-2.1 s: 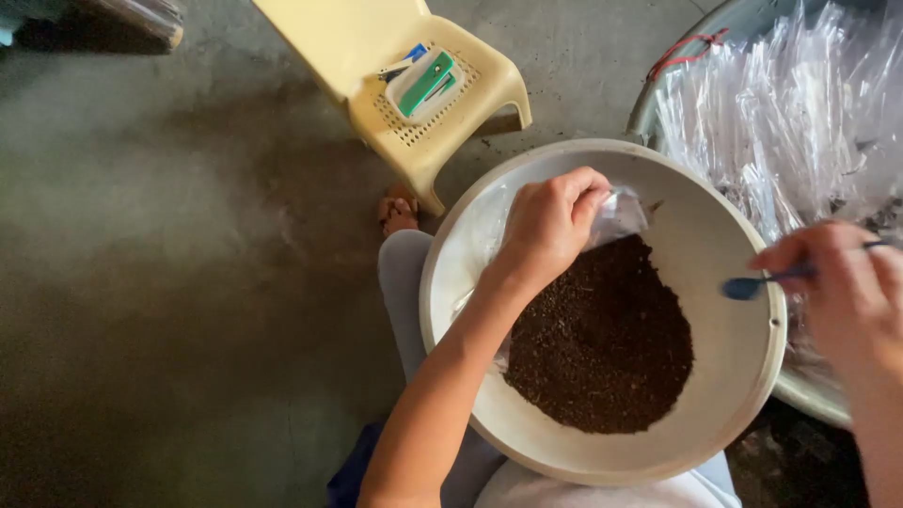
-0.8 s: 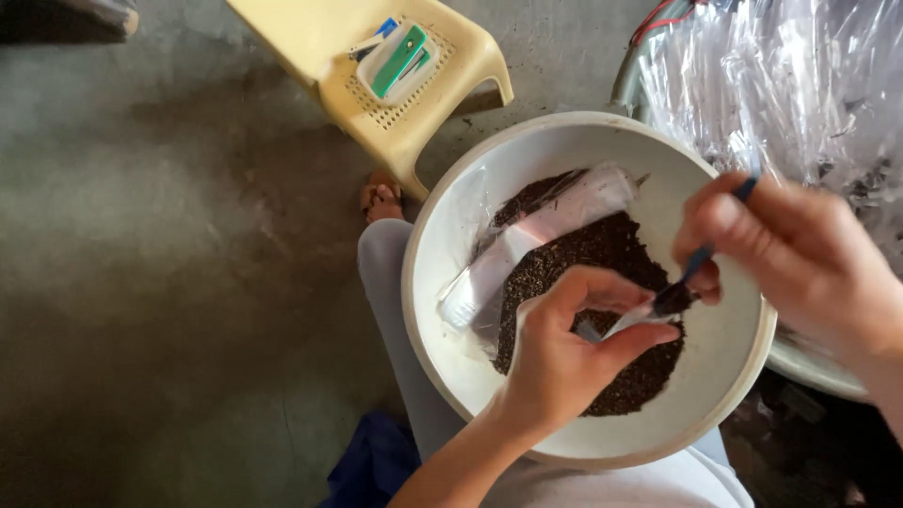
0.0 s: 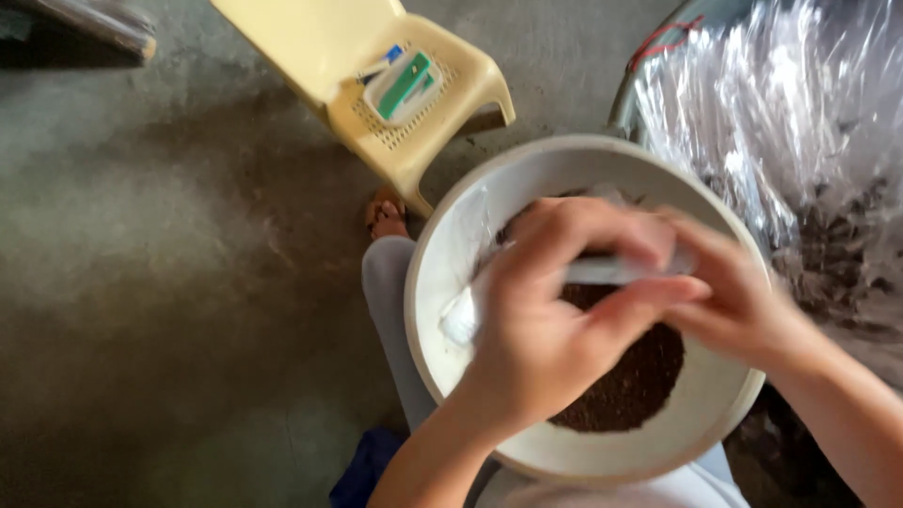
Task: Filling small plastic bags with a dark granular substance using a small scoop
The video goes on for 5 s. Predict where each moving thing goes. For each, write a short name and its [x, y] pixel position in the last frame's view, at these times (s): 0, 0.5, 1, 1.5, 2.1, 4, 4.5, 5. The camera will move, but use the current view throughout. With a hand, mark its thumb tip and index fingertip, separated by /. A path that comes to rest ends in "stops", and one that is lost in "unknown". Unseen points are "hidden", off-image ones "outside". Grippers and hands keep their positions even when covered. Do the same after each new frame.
small blue scoop: [667, 337] [652, 374] [644, 255] [742, 246] [846, 237] [865, 171] [774, 221] [692, 266]
narrow clear plastic bag: [621, 270] [584, 294] [612, 258] [575, 208] hidden hidden hidden hidden
narrow clear plastic bag: hidden hidden hidden hidden [614, 196] [704, 211] [648, 208] [636, 285]
left hand: [692, 289]/[656, 253] [579, 216]/[572, 194] [613, 246]/[614, 245] [500, 145]/[500, 154] [594, 190]/[604, 179] [596, 243]/[612, 250] [620, 257]/[642, 256] [627, 259]/[618, 252]
right hand: [655, 294]/[628, 236] [650, 341]/[601, 353] [600, 288]/[609, 258] [650, 287]/[641, 281] outside/[841, 210] [805, 174]/[805, 186] [647, 210]/[649, 222] [659, 276]/[648, 297]

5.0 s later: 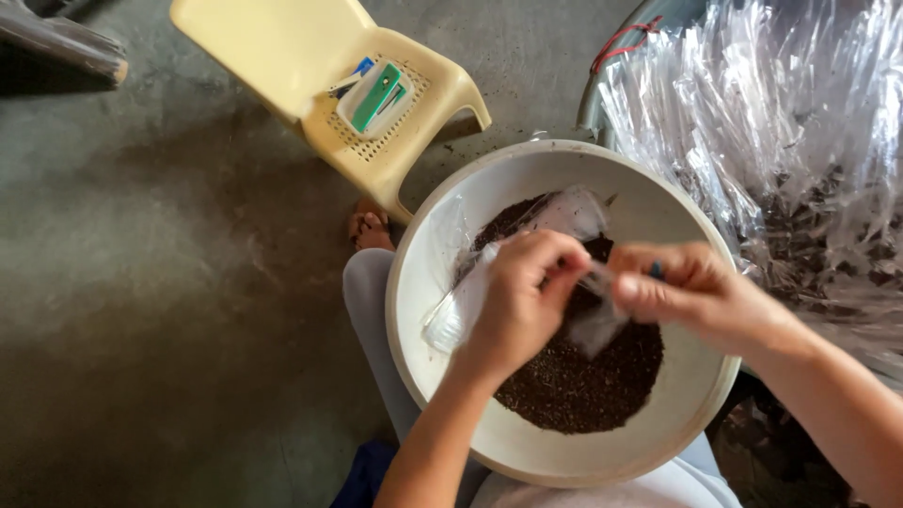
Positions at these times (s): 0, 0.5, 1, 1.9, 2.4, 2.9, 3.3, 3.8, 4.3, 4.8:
small blue scoop: [656, 271] [705, 255] [744, 242] [605, 280] [623, 279] [687, 240] [748, 202] [863, 131] [662, 257] [697, 261]
narrow clear plastic bag: [598, 294] [684, 140] [690, 176] [690, 176] [690, 176] [690, 176] [690, 176] hidden hidden hidden
narrow clear plastic bag: hidden hidden [567, 196] [556, 355] [561, 333] [582, 281] [593, 276] [690, 196] [651, 197] [629, 274]
left hand: [593, 268]/[584, 261] [559, 149]/[553, 139] [563, 199]/[567, 166] [578, 359]/[548, 349] [596, 358]/[565, 352] [620, 292]/[589, 267] [638, 276]/[612, 253] [613, 272]/[630, 280] [599, 239]/[639, 228] [620, 231]/[621, 231]
right hand: [625, 282]/[618, 302] [757, 210]/[746, 218] [774, 188]/[734, 211] [596, 252]/[599, 286] [616, 266]/[619, 295] [655, 291]/[640, 258] [613, 298]/[600, 269] [764, 140]/[762, 161] [650, 197]/[645, 204] [671, 261]/[658, 271]

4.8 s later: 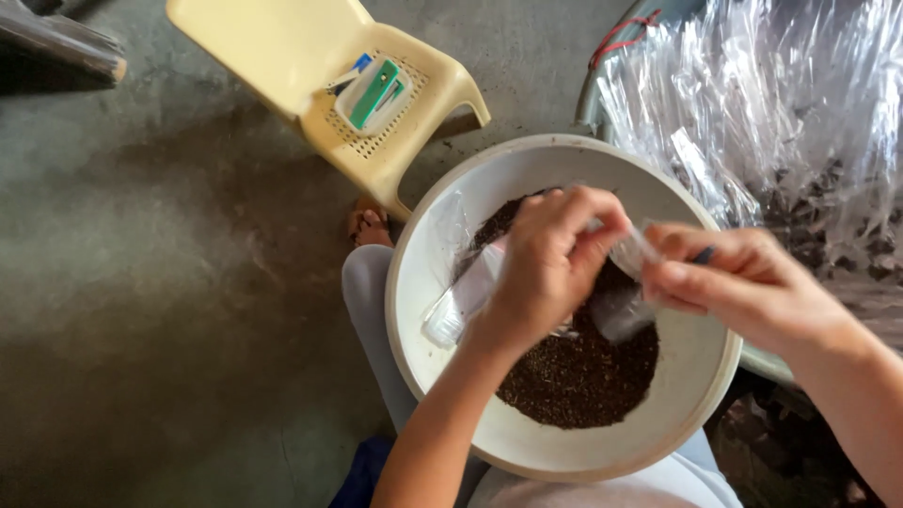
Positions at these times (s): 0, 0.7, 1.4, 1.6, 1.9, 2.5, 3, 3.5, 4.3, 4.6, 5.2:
small blue scoop: [700, 258] [830, 209] [713, 246] [677, 258] [619, 276] [642, 304] [671, 340] [638, 240] hidden hidden [601, 221]
narrow clear plastic bag: [631, 271] [758, 164] hidden hidden hidden hidden hidden hidden hidden hidden hidden
narrow clear plastic bag: hidden hidden [649, 266] [632, 434] [554, 352] [601, 292] [579, 270] [585, 237] [673, 140] hidden hidden
left hand: [622, 227]/[623, 228] [623, 196]/[617, 220] [654, 281]/[664, 257] [622, 388]/[572, 367] [607, 367]/[569, 354] [668, 313]/[615, 273] [534, 210]/[546, 198] [579, 234]/[582, 219] [573, 129]/[574, 124] [614, 204]/[616, 209] [609, 385]/[563, 356]
right hand: [674, 258]/[661, 268] [800, 194]/[806, 198] [606, 276]/[596, 285] [593, 276]/[592, 297] [610, 265]/[618, 300] [624, 297]/[618, 244] [693, 310]/[632, 319] [607, 245]/[605, 241] [748, 238]/[730, 246] [853, 190]/[824, 198] [592, 245]/[580, 254]

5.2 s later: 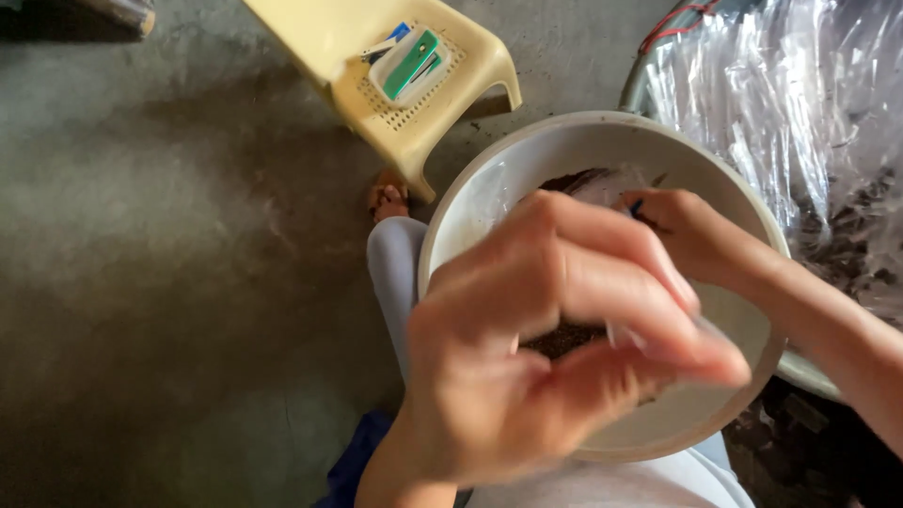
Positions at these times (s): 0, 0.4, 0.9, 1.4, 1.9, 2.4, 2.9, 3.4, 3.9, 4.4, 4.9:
small blue scoop: [638, 212] [687, 245] [687, 230] [686, 215] [686, 199] [672, 203] [689, 242] [694, 242] [697, 241] [831, 188] [703, 247]
white plastic basin: [605, 286] [605, 286] [605, 286] [605, 286] [605, 286] [605, 286] [605, 286] [605, 286] [534, 325] [545, 310] [545, 310]
narrow clear plastic bag: hidden [620, 317] [684, 257] [656, 223] [638, 176] [630, 194] [629, 261] [603, 227] [644, 173] [660, 185] [660, 185]
left hand: [710, 356]/[666, 320] [654, 330]/[616, 316] [757, 269]/[702, 218] [570, 199]/[588, 192] [608, 230]/[640, 236] [602, 238]/[639, 233] [610, 242]/[613, 246] [462, 171]/[464, 178] [387, 265]/[383, 232] [570, 214]/[568, 224] [563, 187]/[565, 166]
right hand: [626, 236]/[613, 244] [680, 210]/[666, 250] [708, 252]/[673, 224] [769, 280]/[756, 262] [652, 196]/[663, 206] [644, 203]/[640, 211] [663, 252]/[648, 269] [729, 277]/[711, 278] [685, 235]/[685, 245] [791, 178]/[785, 182] [742, 200]/[700, 214]

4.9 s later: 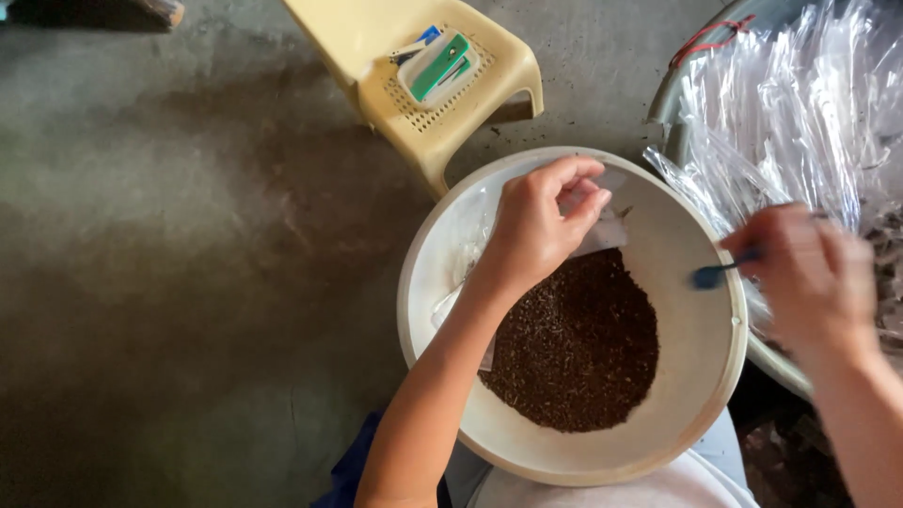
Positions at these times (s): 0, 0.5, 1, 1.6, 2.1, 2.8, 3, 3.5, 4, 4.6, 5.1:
small blue scoop: [734, 264] [579, 277] [677, 264] [662, 317] [649, 363] [680, 283] [690, 270] [896, 237] [793, 250] [643, 269] [667, 310]
narrow clear plastic bag: [600, 205] [600, 331] [597, 371] [614, 282] [588, 308] [624, 300] [636, 280] hidden hidden hidden hidden
narrow clear plastic bag: hidden hidden hidden hidden hidden hidden hidden hidden [637, 243] [594, 346] [595, 277]
left hand: [598, 196]/[600, 176] [608, 335]/[589, 329] [632, 352]/[605, 336] [677, 304]/[644, 234] [566, 237]/[581, 213] [618, 280]/[617, 264] [615, 230]/[610, 237] [592, 226]/[600, 234] [629, 248]/[640, 230] [622, 358]/[589, 343] [671, 293]/[636, 215]
right hand: [777, 218]/[731, 230] [597, 289]/[601, 296] [670, 230]/[656, 264] [626, 293]/[626, 284] [658, 337]/[612, 328] [663, 285]/[647, 308] [657, 271]/[656, 276] [867, 221]/[864, 213] [592, 277]/[583, 285] [637, 243]/[630, 277] [654, 292]/[638, 265]

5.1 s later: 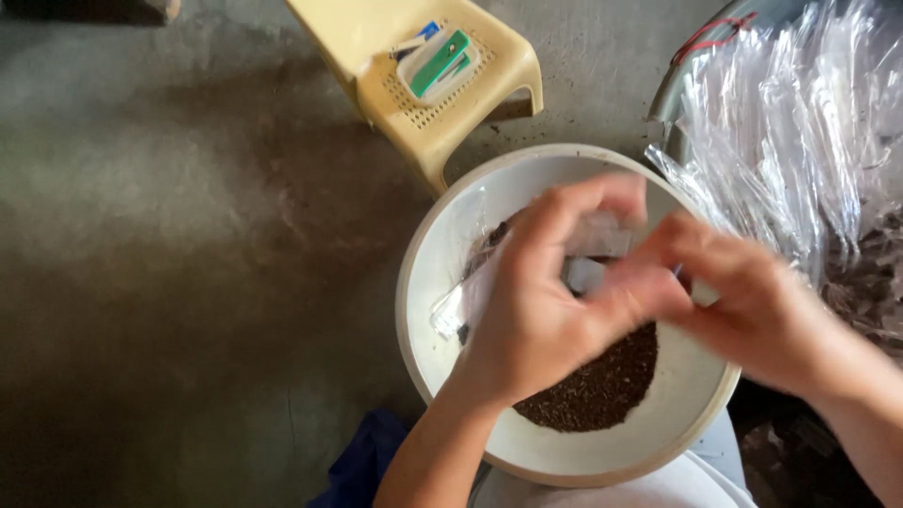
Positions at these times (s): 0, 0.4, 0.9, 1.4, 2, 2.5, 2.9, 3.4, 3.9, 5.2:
small blue scoop: [664, 308] [683, 342] [663, 224] [676, 276] [846, 228] [767, 251] [689, 274] [710, 259] [735, 239] [642, 271]
narrow clear plastic bag: [593, 274] [591, 273] [617, 212] [618, 276] [726, 174] hidden hidden hidden hidden hidden
narrow clear plastic bag: hidden hidden hidden hidden hidden [607, 192] [661, 210] [536, 345] [590, 308] [605, 264]
left hand: [669, 290]/[634, 211] [558, 208]/[567, 202] [615, 252]/[635, 255] [604, 255]/[609, 251] [609, 185]/[602, 172] [597, 195]/[603, 166] [654, 224]/[655, 215] [612, 378]/[533, 346] [658, 315]/[624, 266] [608, 251]/[608, 237]
right hand: [652, 290]/[635, 262] [676, 305]/[692, 291] [628, 220]/[636, 225] [651, 273]/[639, 298] [800, 221]/[798, 223] [807, 193]/[812, 213] [729, 233]/[700, 234] [595, 298]/[604, 313] [792, 273]/[710, 262] [614, 267]/[611, 262]

